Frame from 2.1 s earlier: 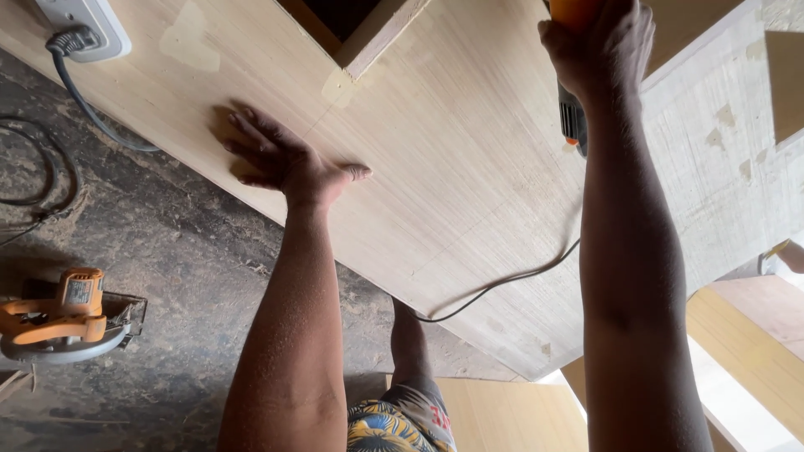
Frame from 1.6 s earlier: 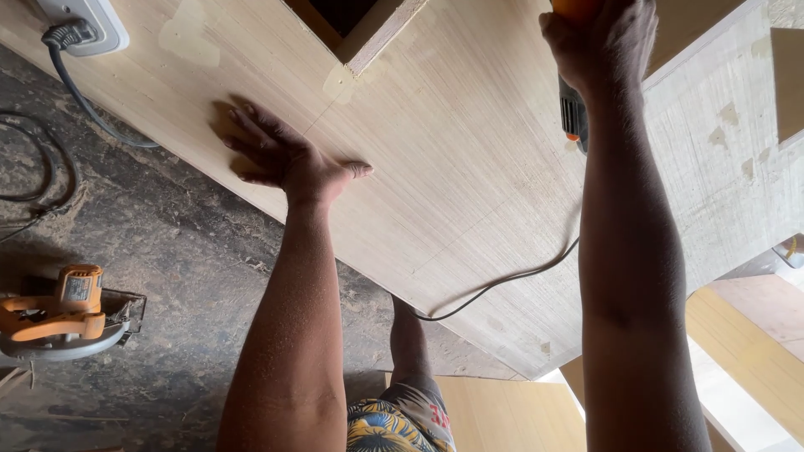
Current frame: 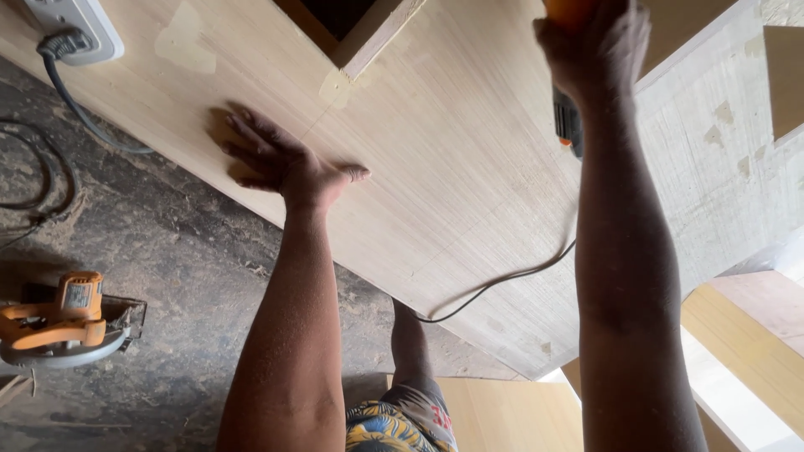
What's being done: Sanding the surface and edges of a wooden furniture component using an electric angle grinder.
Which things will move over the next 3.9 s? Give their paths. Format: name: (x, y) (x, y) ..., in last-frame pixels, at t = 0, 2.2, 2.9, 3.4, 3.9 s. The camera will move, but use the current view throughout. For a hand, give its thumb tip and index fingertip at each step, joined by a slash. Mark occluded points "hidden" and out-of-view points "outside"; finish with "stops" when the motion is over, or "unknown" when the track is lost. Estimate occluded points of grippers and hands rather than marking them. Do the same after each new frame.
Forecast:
orange and gray corded angle grinder: (570, 20) (565, 22) (584, 22) (569, 24) (554, 25)
right hand: (545, 23)/outside (542, 20)/(571, 1) (565, 22)/(587, 15) unknown

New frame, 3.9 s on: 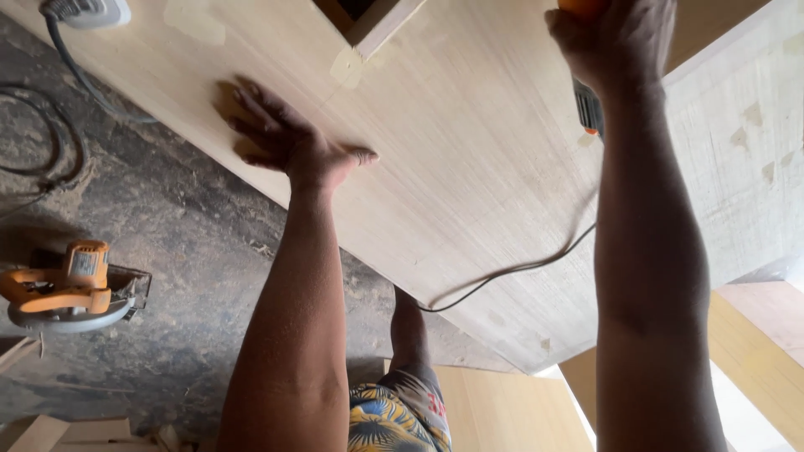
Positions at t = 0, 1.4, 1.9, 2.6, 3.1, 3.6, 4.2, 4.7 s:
orange and gray corded angle grinder: (582, 13) (567, 18) (494, 74) (459, 94) (491, 77) (464, 93) (453, 108) (566, 34)
right hand: (557, 14)/outside (550, 21)/outside (474, 95)/(509, 16) (449, 105)/(471, 27) (466, 90)/(502, 30) (454, 100)/(477, 29) (453, 114)/(462, 31) (536, 34)/(567, 2)

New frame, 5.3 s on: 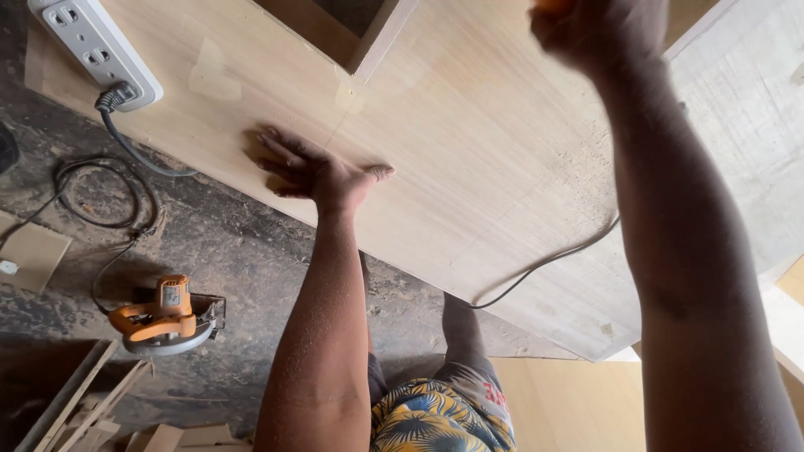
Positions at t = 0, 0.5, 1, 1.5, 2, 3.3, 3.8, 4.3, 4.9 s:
orange and gray corded angle grinder: (562, 10) (488, 98) (585, 23) (490, 86) hidden outside outside outside outside
left hand: (396, 159)/(261, 136) (392, 160)/(258, 132) (390, 163)/(266, 128) (396, 161)/(263, 135) (396, 156)/(262, 131) (177, 162)/(57, 152) (319, 333)/(307, 295) (458, 411)/(459, 371) (620, 303)/(619, 267)
right hand: (562, 2)/(571, 3) (469, 108)/(462, 26) (510, 40)/outside (478, 97)/(476, 15) unknown

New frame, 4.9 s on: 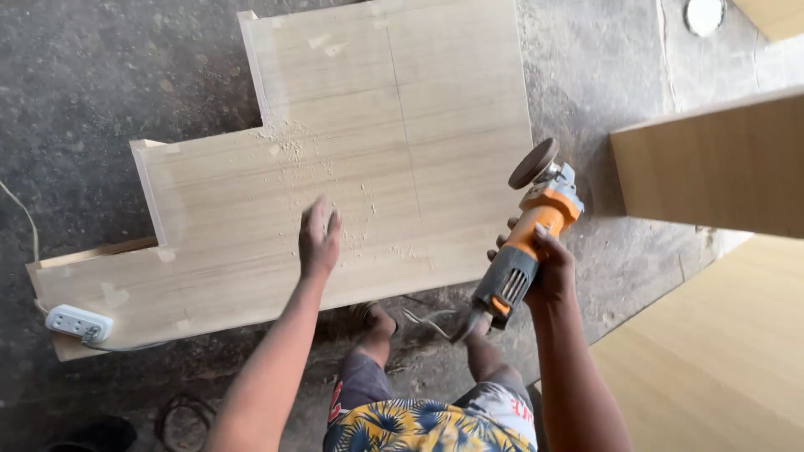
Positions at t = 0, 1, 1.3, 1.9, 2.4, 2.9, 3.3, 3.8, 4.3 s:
orange and gray corded angle grinder: (531, 235) outside outside outside outside outside outside outside outside
left hand: (335, 211)/(323, 195) (381, 70)/(300, 56) (383, 70)/(301, 59) (383, 67)/(306, 53) (386, 70)/(305, 62) (389, 70)/(307, 63) (388, 75)/(307, 66) (388, 71)/(306, 65) (387, 78)/(306, 66)

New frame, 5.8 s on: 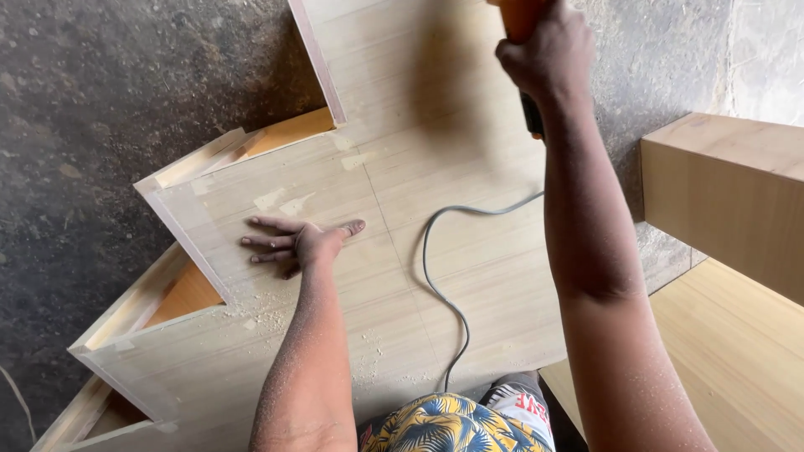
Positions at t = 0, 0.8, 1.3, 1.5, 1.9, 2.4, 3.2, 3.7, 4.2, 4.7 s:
orange and gray corded angle grinder: (524, 18) (404, 91) (529, 86) (506, 88) (422, 125) (526, 90) (527, 18) (414, 93) (420, 168) (481, 164)
right hand: (512, 45)/(546, 19) (412, 117)/(412, 27) (520, 103)/(568, 34) (496, 108)/(551, 31) (428, 148)/(429, 68) (519, 111)/(555, 57) (519, 31)/(532, 22) (419, 120)/(429, 36) (416, 188)/(440, 122) (482, 186)/(506, 113)

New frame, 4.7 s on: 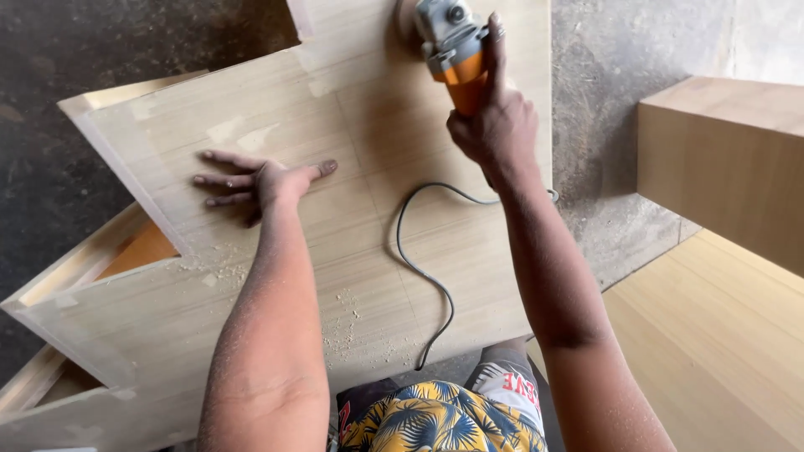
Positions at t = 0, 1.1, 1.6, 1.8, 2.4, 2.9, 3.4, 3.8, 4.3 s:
orange and gray corded angle grinder: (469, 90) (463, 131) (541, 127) (500, 139) (388, 173) (380, 146) (526, 164) (504, 182) (433, 208)
left hand: (334, 158)/(200, 163) (332, 156)/(200, 161) (330, 161)/(199, 163) (336, 150)/(219, 164) (356, 385)/(343, 377) (364, 281)/(263, 294) stops
right hand: (469, 119)/(499, 22) (464, 156)/(488, 70) (533, 144)/(592, 79) (498, 161)/(526, 115) (398, 195)/(398, 141) (382, 170)/(392, 115) (516, 180)/(565, 121) (495, 196)/(540, 143) (432, 224)/(455, 170)

